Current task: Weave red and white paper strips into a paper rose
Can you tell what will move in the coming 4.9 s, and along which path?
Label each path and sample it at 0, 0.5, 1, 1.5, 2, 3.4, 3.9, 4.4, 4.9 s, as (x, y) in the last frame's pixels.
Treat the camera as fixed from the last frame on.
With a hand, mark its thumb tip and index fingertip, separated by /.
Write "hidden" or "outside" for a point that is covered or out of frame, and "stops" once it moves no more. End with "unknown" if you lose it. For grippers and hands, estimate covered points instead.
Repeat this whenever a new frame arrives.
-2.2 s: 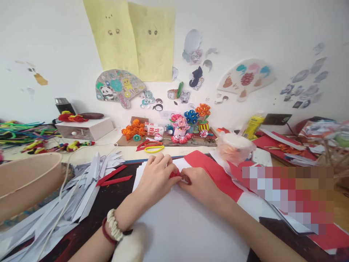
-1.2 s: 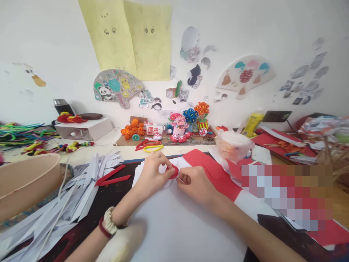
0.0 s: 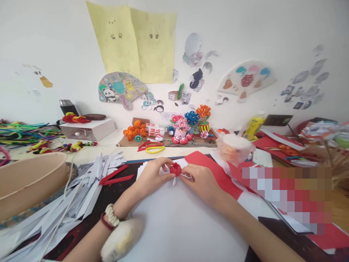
left hand: (175, 174)/(175, 167) (174, 174)/(175, 160) (181, 178)/(181, 163) (180, 173)/(180, 166) (177, 170)/(178, 165) (174, 167)/(172, 173) (173, 163)/(170, 160) (167, 172)/(174, 162) (166, 172)/(174, 165)
right hand: (183, 174)/(183, 179) (188, 165)/(187, 170) (188, 164)/(185, 169) (187, 166)/(184, 170) (184, 168)/(181, 170) (181, 175)/(184, 182) (182, 171)/(184, 178) (185, 166)/(185, 164) (184, 169)/(182, 166)

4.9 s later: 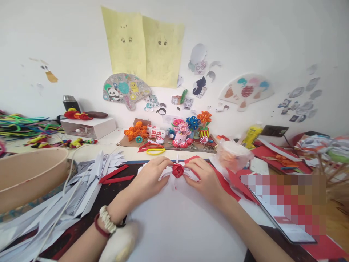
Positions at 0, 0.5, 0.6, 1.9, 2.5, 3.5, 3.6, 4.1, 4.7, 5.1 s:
red and white woven paper rose: (178, 170) (178, 170) (178, 170) (176, 172) (178, 171) (177, 174) (177, 173) (179, 173) (177, 178) (177, 177)
left hand: (167, 174)/(176, 168) (176, 177)/(175, 166) (176, 176)/(175, 166) (179, 177)/(175, 169) (181, 176)/(176, 168) (181, 176)/(179, 170) (181, 178)/(179, 170) (177, 175)/(178, 171) (173, 179)/(176, 169) (176, 181)/(176, 173)
right hand: (185, 173)/(183, 169) (186, 173)/(182, 169) (187, 172)/(182, 168) (184, 174)/(180, 169) (186, 175)/(180, 169) (187, 174)/(178, 168) (187, 174)/(178, 168) (188, 172)/(179, 167) (186, 169)/(181, 162) (178, 179)/(177, 171)

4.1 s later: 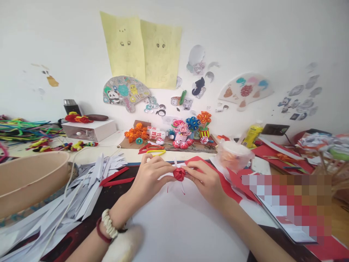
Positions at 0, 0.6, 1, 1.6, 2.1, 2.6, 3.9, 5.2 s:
left hand: (178, 176)/(178, 173) (173, 181)/(177, 171) (176, 182)/(177, 174) (175, 181)/(176, 179) (175, 181)/(175, 179) (174, 181)/(174, 180) (174, 174)/(174, 171) (184, 181)/(182, 173)
right hand: (189, 173)/(179, 168) (186, 170)/(181, 163) (179, 180)/(177, 172) (180, 178)/(178, 176) (182, 179)/(179, 178) (182, 181)/(180, 180) (185, 176)/(183, 170) (185, 175)/(183, 169)

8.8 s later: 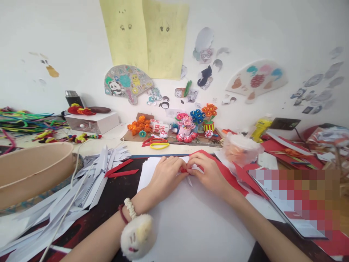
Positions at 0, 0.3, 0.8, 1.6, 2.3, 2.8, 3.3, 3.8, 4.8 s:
left hand: (187, 173)/(183, 172) (184, 170)/(183, 172) (181, 168)/(182, 171) (178, 173)/(180, 176) (179, 174)/(183, 177) (182, 177)/(183, 170) stops
right hand: (189, 168)/(188, 172) (190, 168)/(189, 173) (193, 171)/(190, 175) (191, 172)/(187, 160) (187, 179)/(183, 163) (188, 179)/(184, 161) (188, 179)/(184, 170) (187, 178)/(183, 170) (187, 178)/(189, 170)

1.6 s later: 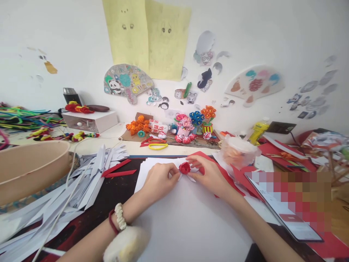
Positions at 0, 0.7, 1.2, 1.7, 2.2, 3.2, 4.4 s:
red and white woven paper rose: (185, 168) (186, 173) (183, 175) stops
left hand: (177, 174)/(178, 177) (177, 176)/(181, 178) (181, 178)/(181, 171) (181, 181)/(183, 176) (181, 180)/(186, 177) (182, 180)/(184, 175) (180, 175)/(179, 176)
right hand: (189, 173)/(186, 161) (186, 180)/(182, 165) (186, 180)/(183, 163) (186, 181)/(183, 171) (185, 180)/(181, 171) (185, 180)/(187, 171) (186, 177)/(187, 181)

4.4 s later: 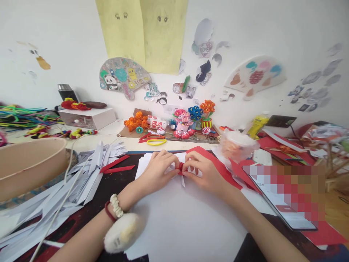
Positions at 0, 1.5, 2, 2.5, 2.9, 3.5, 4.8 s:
left hand: (178, 170)/(177, 171) (175, 168)/(178, 166) (175, 168)/(176, 168) (177, 167)/(178, 168) (176, 168)/(179, 170) (176, 170)/(176, 166) (176, 169)/(180, 164)
right hand: (183, 172)/(185, 175) (186, 169)/(182, 157) (185, 168)/(182, 160) (182, 172)/(178, 158) (182, 171)/(177, 161) (182, 173)/(181, 161) (185, 167)/(180, 155)

